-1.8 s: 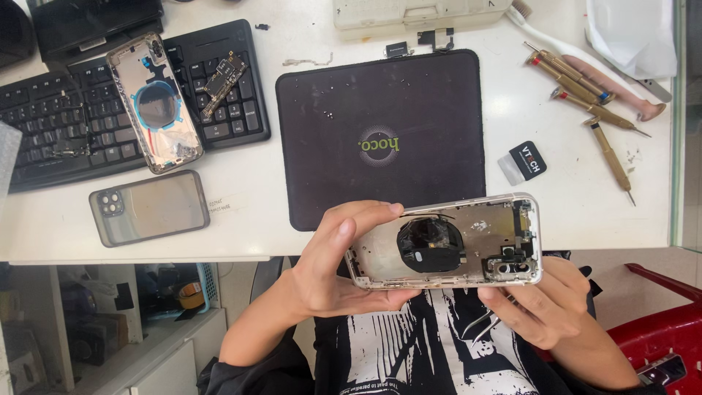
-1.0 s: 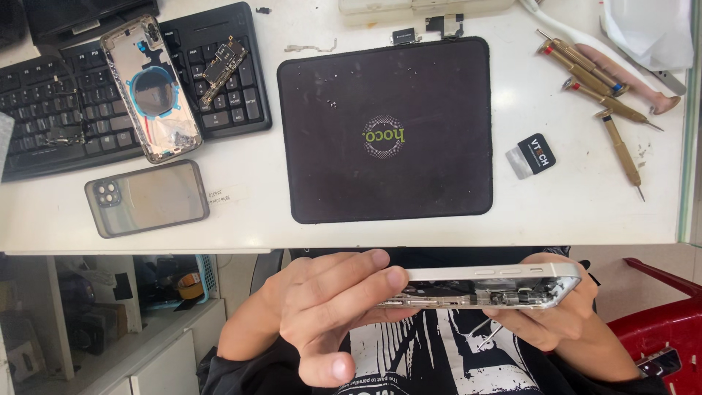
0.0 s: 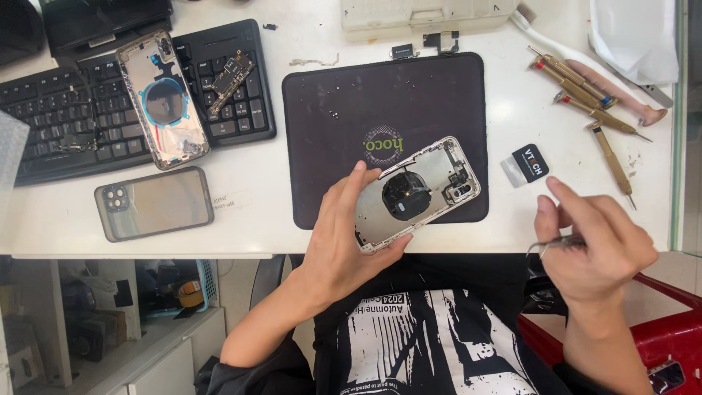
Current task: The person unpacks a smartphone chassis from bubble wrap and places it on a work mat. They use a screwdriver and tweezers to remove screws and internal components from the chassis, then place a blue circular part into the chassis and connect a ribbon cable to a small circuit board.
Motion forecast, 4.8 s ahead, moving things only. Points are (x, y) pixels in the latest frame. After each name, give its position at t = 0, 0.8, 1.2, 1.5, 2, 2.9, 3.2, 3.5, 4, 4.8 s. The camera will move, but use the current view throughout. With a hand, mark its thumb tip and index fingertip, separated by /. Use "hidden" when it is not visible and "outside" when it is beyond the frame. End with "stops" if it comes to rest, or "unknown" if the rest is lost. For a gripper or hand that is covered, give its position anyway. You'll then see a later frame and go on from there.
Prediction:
curved metal tweezers: (557, 244) (575, 177) (575, 181) (579, 186) (585, 188) (565, 156) stops
gold screwdriver with black cap: (612, 162) (612, 162) (612, 162) (612, 162) (612, 162) (643, 166) (583, 222) hidden hidden hidden
left hand: (407, 237)/(359, 162) (385, 232)/(401, 168) (385, 232)/(406, 169) (387, 234)/(412, 168) (387, 233)/(415, 167) (411, 227)/(416, 160) (419, 226)/(411, 158) stops
right hand: (538, 198)/(552, 175) (562, 169)/(576, 151) (558, 171)/(570, 157) (558, 173)/(567, 157) (559, 175)/(570, 159) (609, 165)/(622, 156) (548, 199)/(574, 197) (485, 198)/(492, 202) (477, 198)/(481, 201) (468, 204)/(470, 193)

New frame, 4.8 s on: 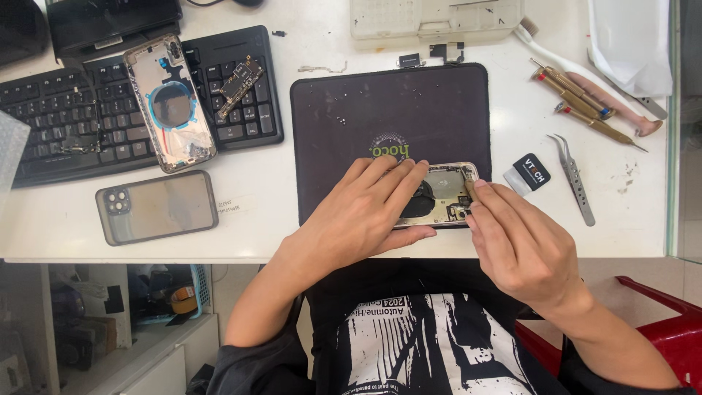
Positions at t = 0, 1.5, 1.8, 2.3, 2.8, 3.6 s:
silver phone chassis with black coil: (426, 196) (417, 219) (413, 218) (412, 219) (416, 218) (434, 209)
left hand: (431, 232)/(419, 164) (431, 231)/(390, 174) (399, 239)/(392, 182) (374, 256)/(386, 184) (369, 279)/(384, 193) (414, 285)/(401, 211)
right hand: (474, 210)/(477, 200) (567, 191)/(579, 170) (559, 189)/(575, 175) (556, 190)/(575, 172) stops

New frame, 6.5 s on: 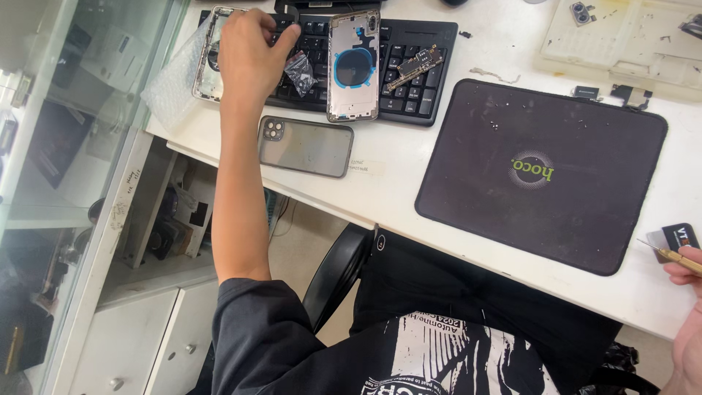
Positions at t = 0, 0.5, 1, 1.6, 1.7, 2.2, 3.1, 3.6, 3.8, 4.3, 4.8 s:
phone chassis with blue ring: (353, 66) (353, 66) (353, 66) (353, 66) (353, 66) (358, 61) (597, 197) (597, 191) (598, 191) (596, 190) (590, 188)
gold screwdriver with black cap: hidden hidden (669, 306) (575, 246) (632, 265) outside outside outside (577, 323) (556, 301) (614, 336)
black ribbon cable assembly: (285, 27) (276, 64) (360, 131) (523, 241) (552, 258) (666, 300) (687, 288) (688, 267) stops
left hand: (295, 32)/(272, 26) (283, 1)/outside (391, 58)/(376, 50) (534, 190)/(524, 140) (426, 85)/(397, 63) (337, 57)/(326, 67) (539, 189)/(530, 192) (540, 190)/(529, 192) (544, 191)/(533, 193) (548, 190)/(536, 194) (536, 191)/(524, 193)

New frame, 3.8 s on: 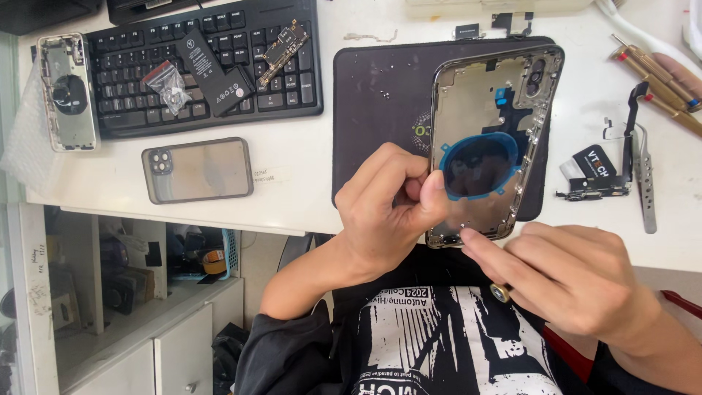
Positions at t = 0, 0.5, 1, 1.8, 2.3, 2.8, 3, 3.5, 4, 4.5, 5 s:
phone chassis with blue ring: (490, 150) (485, 146) (473, 151) (493, 155) (493, 158) (460, 144) (465, 147) (464, 156) (467, 154) (464, 158) (482, 194)
gold screwdriver with black cap: (505, 292) (481, 274) (540, 293) (470, 283) (479, 270) (490, 342) (486, 339) (482, 327) (527, 352) (496, 324) (578, 264)
left hand: (436, 168)/(427, 174) (440, 166)/(430, 174) (429, 171)/(418, 176) (446, 182)/(433, 187) (443, 180)/(430, 185) (418, 160)/(408, 170) (417, 162)/(409, 172) (417, 165)/(407, 179) (420, 166)/(411, 180) (420, 169)/(408, 182) (430, 194)/(420, 200)
right hand: (492, 258)/(479, 233) (468, 245)/(460, 225) (500, 249)/(505, 236) (463, 256)/(460, 241) (466, 244)/(463, 227) (493, 336)/(472, 309) (486, 344)/(471, 323) (485, 333)/(463, 306) (478, 310)/(475, 278) (454, 279)/(453, 257) (525, 226)/(540, 200)

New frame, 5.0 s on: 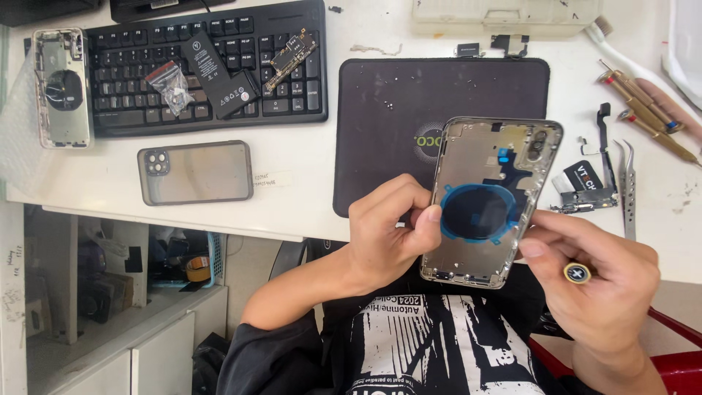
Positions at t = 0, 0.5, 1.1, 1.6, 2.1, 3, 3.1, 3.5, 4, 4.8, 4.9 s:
phone chassis with blue ring: (487, 204) (464, 181) (459, 188) (457, 184) (464, 181) (459, 172) stops
gold screwdriver with black cap: (576, 271) (546, 215) (648, 228) (665, 204) (649, 203) (662, 218) (632, 226) (599, 233) (578, 230) (547, 203) (543, 200)
black ribbon cable assembly: (592, 199) (592, 199) (592, 199) (592, 211) (593, 208) (593, 218) (574, 227) (521, 234) (504, 237) (476, 219) (471, 216)
left hand: (438, 203)/(428, 209) (438, 176)/(420, 195) (438, 175)/(420, 197) (437, 169)/(419, 188) (470, 114)/(483, 105) (560, 244)/(543, 197) (558, 244)/(546, 205) (510, 237)/(517, 222) (497, 243)/(504, 221) (469, 232)/(478, 203) (460, 232)/(469, 200)
right hand: (526, 235)/(539, 210) (505, 214)/(504, 187) (596, 212)/(610, 180) (617, 182)/(645, 164) (621, 184)/(634, 173) (633, 181)/(644, 192) (610, 189)/(621, 197) (555, 217)/(564, 197) (532, 220)/(529, 207) (507, 205)/(514, 205) (506, 201)/(511, 202)

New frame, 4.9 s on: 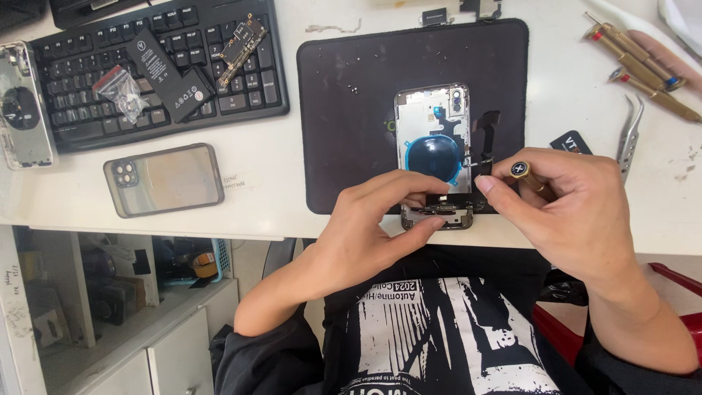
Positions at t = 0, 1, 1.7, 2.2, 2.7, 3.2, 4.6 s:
gold screwdriver with black cap: (528, 178) (545, 181) (568, 208) (571, 253) (574, 238) (570, 230) (489, 226)
black ribbon cable assembly: (448, 203) (464, 210) (476, 227) (472, 236) (482, 215) (479, 219) (460, 192)
left hand: (434, 224)/(442, 187) (420, 240)/(412, 208) (435, 243)/(435, 231) (433, 240)/(434, 229) (450, 234)/(454, 219) (440, 225)/(447, 211) (440, 211)/(447, 199)
right hand: (486, 182)/(493, 182) (502, 189)/(508, 190) (517, 208)/(527, 216) (517, 234)/(531, 237) (527, 228)/(527, 227) (525, 228)/(524, 224) (462, 206)/(468, 190)

